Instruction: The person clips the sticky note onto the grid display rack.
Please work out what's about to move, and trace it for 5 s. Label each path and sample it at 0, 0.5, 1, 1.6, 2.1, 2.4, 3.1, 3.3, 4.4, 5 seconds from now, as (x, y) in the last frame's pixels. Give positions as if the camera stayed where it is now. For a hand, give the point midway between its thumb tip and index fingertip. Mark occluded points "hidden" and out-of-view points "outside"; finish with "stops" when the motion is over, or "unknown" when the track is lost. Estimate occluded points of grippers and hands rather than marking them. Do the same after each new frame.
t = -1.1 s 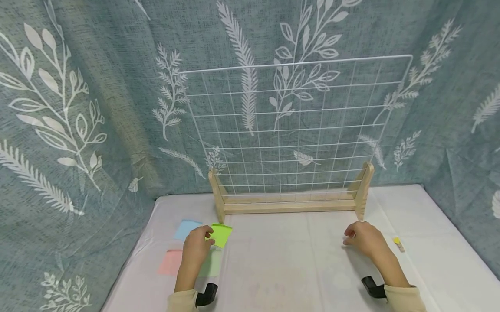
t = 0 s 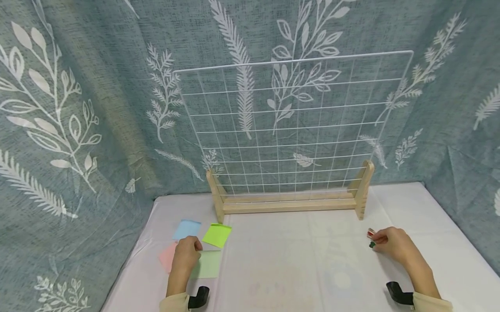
pale green sticky note: (208, 264) (217, 259) (227, 252) (229, 250) (233, 246) (235, 243) (234, 230) (235, 226) (230, 206) (229, 194)
green heart clothespin: (373, 245) (370, 242) (366, 235) (360, 225) (351, 218) (346, 213) (338, 204) (334, 200) (311, 178) (298, 167)
left hand: (190, 249) (200, 245) (207, 240) (210, 235) (214, 231) (216, 229) (213, 218) (213, 213) (208, 194) (206, 181)
right hand: (359, 241) (354, 240) (351, 233) (343, 220) (335, 212) (330, 208) (322, 200) (317, 196) (296, 176) (283, 164)

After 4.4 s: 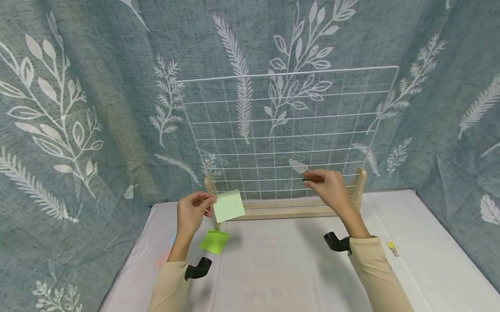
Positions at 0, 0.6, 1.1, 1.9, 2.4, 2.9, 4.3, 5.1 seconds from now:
pale green sticky note: (228, 206) (228, 194) (230, 180) (226, 163) (224, 153) (223, 142) (213, 113) (212, 104)
green heart clothespin: (305, 179) (294, 168) (288, 158) (278, 143) (271, 134) (267, 122) (231, 77) (211, 69)
left hand: (207, 195) (206, 183) (208, 170) (204, 152) (203, 141) (200, 131) (189, 103) (187, 92)
right hand: (292, 179) (280, 167) (275, 157) (265, 142) (260, 133) (254, 118) (221, 76) (198, 65)

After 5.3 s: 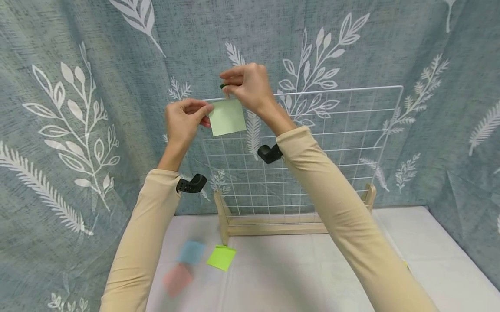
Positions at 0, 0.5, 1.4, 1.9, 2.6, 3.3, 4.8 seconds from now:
left hand: (204, 107) (205, 107) (203, 105) (204, 110) (205, 120) (208, 143) (224, 204)
right hand: (213, 85) (213, 88) (210, 90) (212, 89) (218, 99) (236, 132) (278, 197)

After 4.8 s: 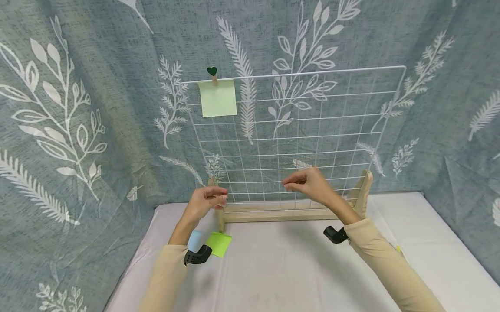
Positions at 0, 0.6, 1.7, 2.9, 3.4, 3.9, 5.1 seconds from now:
neon green sticky note: (219, 244) (219, 244) (219, 244) (221, 245) (221, 246) (227, 243) (230, 240)
red-topped clothespin: hidden hidden hidden (372, 246) (371, 246) (368, 247) (351, 234)
left hand: (218, 192) (217, 208) (209, 226) (207, 234) (206, 234) (207, 234) (210, 234)
right hand: (273, 184) (298, 199) (340, 219) (355, 242) (353, 244) (350, 246) (335, 231)

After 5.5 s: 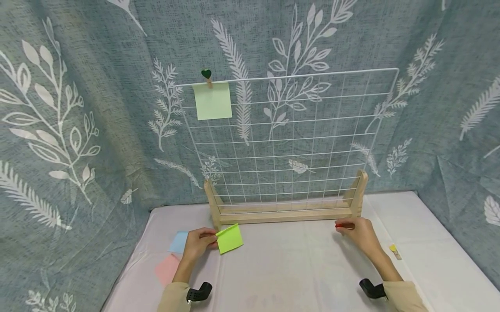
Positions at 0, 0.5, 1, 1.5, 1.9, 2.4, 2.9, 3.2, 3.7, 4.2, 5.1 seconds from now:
neon green sticky note: (230, 238) (232, 237) (235, 230) (244, 219) (247, 216) (254, 213) (256, 205) (256, 204) (258, 197) (261, 192) (261, 177)
red-topped clothespin: (340, 225) (331, 215) (323, 204) (315, 200) (307, 197) (300, 187) (299, 176) (297, 173) (298, 162) (298, 155) (293, 146)
left hand: (209, 232) (212, 228) (215, 219) (223, 209) (226, 206) (232, 201) (235, 195) (235, 192) (236, 186) (238, 181) (239, 166)
right hand: (323, 222) (315, 214) (307, 202) (299, 199) (292, 195) (285, 187) (284, 176) (283, 174) (284, 161) (283, 155) (278, 147)

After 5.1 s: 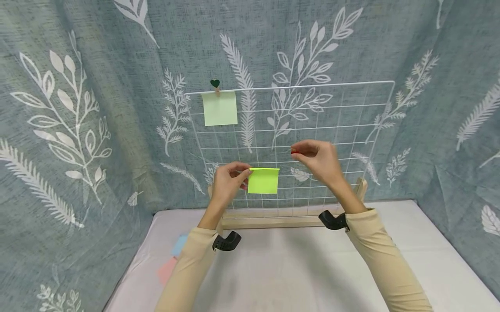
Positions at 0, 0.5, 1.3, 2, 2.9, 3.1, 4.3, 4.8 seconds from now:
neon green sticky note: (263, 180) (266, 170) (266, 145) (265, 125) (259, 107) (260, 105) stops
red-topped clothespin: (295, 152) (295, 139) (298, 118) (292, 94) (266, 77) (263, 76) (262, 80) (262, 82)
left hand: (243, 169) (244, 160) (244, 133) (240, 115) (235, 100) (236, 99) (237, 94) (239, 94)
right hand: (281, 152) (281, 141) (284, 116) (278, 92) (255, 72) (250, 73) (249, 77) (249, 80)

